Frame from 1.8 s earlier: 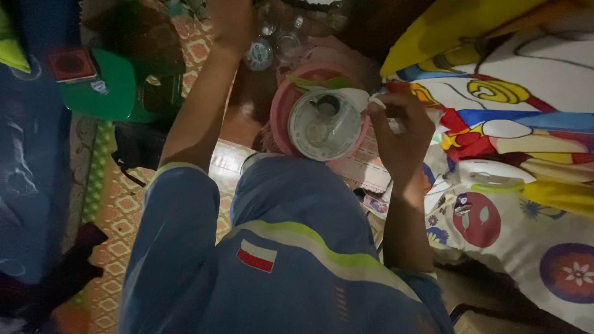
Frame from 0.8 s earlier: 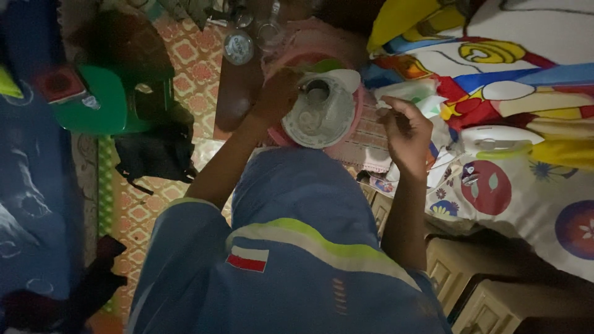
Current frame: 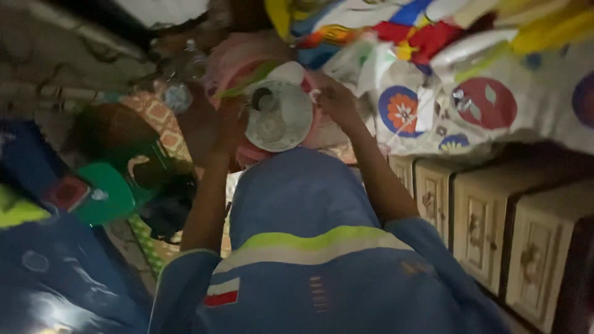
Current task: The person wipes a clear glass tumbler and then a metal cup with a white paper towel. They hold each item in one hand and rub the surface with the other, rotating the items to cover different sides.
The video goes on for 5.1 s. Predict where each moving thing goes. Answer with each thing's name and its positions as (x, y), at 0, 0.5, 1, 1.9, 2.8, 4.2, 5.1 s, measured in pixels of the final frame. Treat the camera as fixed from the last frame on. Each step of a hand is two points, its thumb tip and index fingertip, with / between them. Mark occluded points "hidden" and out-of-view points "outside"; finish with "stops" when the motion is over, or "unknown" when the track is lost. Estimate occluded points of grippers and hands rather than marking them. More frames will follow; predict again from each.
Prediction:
folded white paper towel: (425, 109) (425, 109) (425, 109) (386, 58) (277, 108) (258, 85) (284, 68)
crumpled white tissue wad: (315, 95) (334, 110) (350, 104) (350, 104) hidden hidden hidden
left hand: (247, 105)/(251, 99) (255, 108)/(259, 106) (237, 108)/(237, 102) (234, 113)/(219, 97) (264, 91)/(264, 88) (243, 99)/(252, 86) (226, 126)/(222, 106)
right hand: (319, 91)/(321, 85) (335, 107)/(335, 107) (355, 100)/(355, 94) (386, 73)/(389, 70) (284, 77)/(280, 76) (267, 78)/(265, 64) (286, 69)/(288, 65)

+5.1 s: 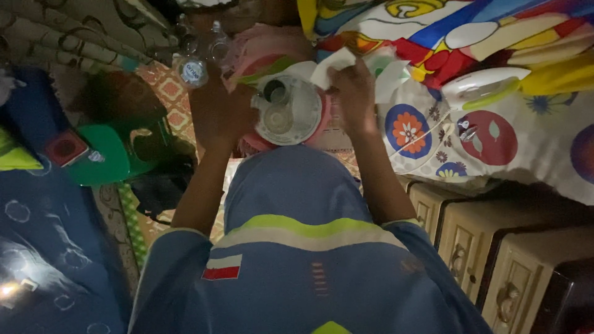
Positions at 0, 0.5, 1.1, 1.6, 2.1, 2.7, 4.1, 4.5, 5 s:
clear glass tumbler: (278, 118) (280, 112) (277, 118) (275, 126) (269, 124) (267, 124) (327, 61) outside outside
folded white paper towel: (332, 68) (334, 65) (335, 72) (335, 73) (334, 69) (335, 68) (390, 45) outside outside
left hand: (256, 111)/(258, 91) (287, 134)/(273, 99) (286, 138)/(271, 103) (282, 146)/(270, 107) (279, 144)/(271, 105) (277, 144)/(275, 117) (320, 70)/(344, 23) outside outside
right hand: (332, 69)/(335, 66) (334, 67)/(334, 57) (332, 69)/(338, 58) (332, 72)/(337, 61) (335, 71)/(336, 61) (334, 69)/(335, 59) (404, 65)/(393, 21) (499, 5)/outside (432, 31)/outside

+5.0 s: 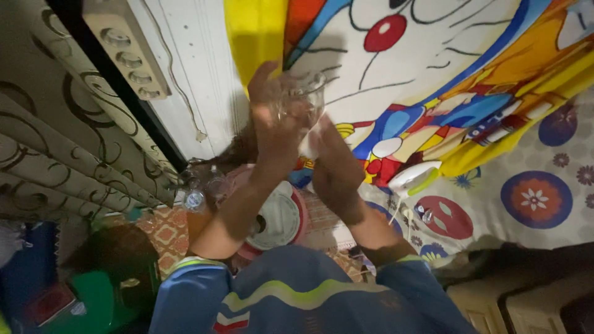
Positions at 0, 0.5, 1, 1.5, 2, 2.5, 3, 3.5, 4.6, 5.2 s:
clear glass tumbler: (299, 104) (305, 117) (295, 118) (292, 118) (294, 126) (288, 117) (294, 124) (294, 122) (288, 114) (287, 125)
folded white paper towel: (314, 137) (324, 128) (320, 125) (308, 133) (317, 112) (300, 145) (320, 121) (302, 132) (288, 140) (299, 118)
left hand: (304, 109)/(274, 68) (311, 119)/(285, 74) (298, 117)/(273, 74) (277, 119)/(267, 78) (286, 113)/(277, 89) (277, 122)/(266, 75) (294, 121)/(269, 79) (269, 121)/(269, 82) (255, 119)/(266, 84) (272, 120)/(279, 92)
right hand: (328, 149)/(323, 125) (320, 144)/(321, 121) (327, 130)/(319, 115) (322, 146)/(312, 121) (324, 130)/(319, 114) (319, 144)/(309, 138) (326, 133)/(326, 125) (315, 140)/(307, 122) (307, 141)/(292, 134) (310, 129)/(298, 117)

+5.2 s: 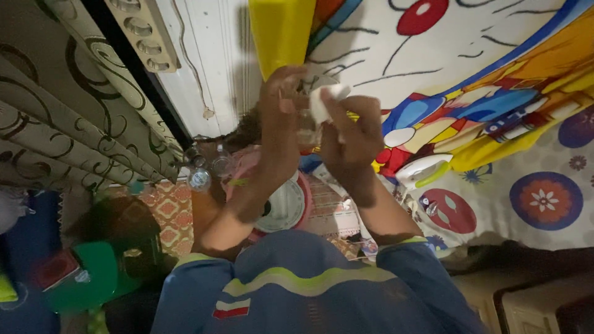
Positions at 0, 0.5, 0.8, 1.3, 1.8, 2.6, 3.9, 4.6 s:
clear glass tumbler: (311, 107) (288, 95) (297, 107) (295, 100) (309, 112) (307, 116) (305, 105) (302, 101)
folded white paper towel: (324, 100) (290, 130) (317, 109) (300, 135) (325, 116) (324, 105) (305, 139) (299, 138)
left hand: (297, 99)/(305, 70) (262, 96)/(265, 61) (280, 102)/(276, 66) (263, 100)/(276, 68) (276, 109)/(289, 76) (276, 105)/(291, 71) (266, 103)/(286, 68) (271, 102)/(279, 63)
right hand: (334, 114)/(324, 99) (300, 147)/(302, 136) (327, 119)/(317, 107) (307, 142)/(303, 133) (332, 136)/(326, 118) (332, 120)/(320, 109) (313, 147)/(307, 138) (303, 148)/(317, 146)

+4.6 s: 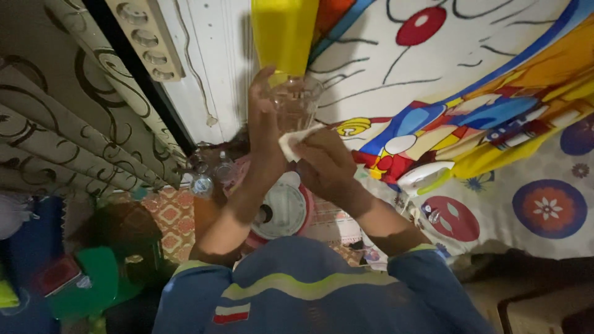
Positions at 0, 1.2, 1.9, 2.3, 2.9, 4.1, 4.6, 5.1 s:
clear glass tumbler: (295, 105) (300, 105) (295, 118) (285, 120) (284, 115) (285, 107) (294, 111) (291, 107)
folded white paper towel: (294, 142) (297, 141) (307, 138) (297, 135) (295, 134) (298, 143) (306, 124) (299, 127)
left hand: (264, 106)/(271, 69) (283, 112)/(278, 71) (264, 108)/(284, 81) (272, 120)/(281, 86) (249, 106)/(268, 72) (255, 109)/(270, 73) (273, 109)/(273, 80) (264, 103)/(268, 76)
right hand: (298, 151)/(312, 149) (305, 154)/(301, 145) (312, 142)/(307, 137) (302, 149)/(302, 139) (298, 143)/(298, 132) (310, 156)/(299, 142) (312, 141)/(305, 129) (309, 140)/(302, 127)

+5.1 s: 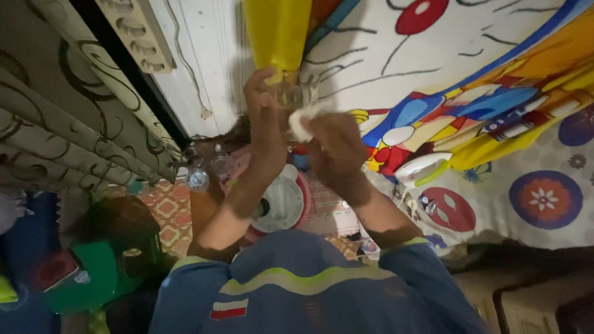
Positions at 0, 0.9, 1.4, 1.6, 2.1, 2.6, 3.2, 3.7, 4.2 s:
clear glass tumbler: (292, 102) (291, 102) (282, 108) (273, 104) (272, 108) (285, 116) (271, 105) (268, 108) (287, 109)
folded white paper towel: (301, 123) (296, 136) (309, 113) (289, 137) (289, 141) (316, 107) (287, 143) (293, 125) (307, 115)
left hand: (265, 99)/(270, 71) (261, 104)/(263, 70) (275, 105)/(266, 81) (259, 99)/(264, 77) (260, 112)/(262, 85) (261, 108)/(279, 87) (254, 113)/(268, 80) (265, 106)/(265, 84) (275, 113)/(277, 86)
right hand: (311, 137)/(303, 123) (310, 138)/(301, 133) (318, 129)/(308, 119) (304, 144)/(297, 136) (300, 156)/(287, 140) (325, 123)/(319, 123) (303, 147)/(292, 139) (302, 139)/(288, 126) (313, 129)/(301, 118)

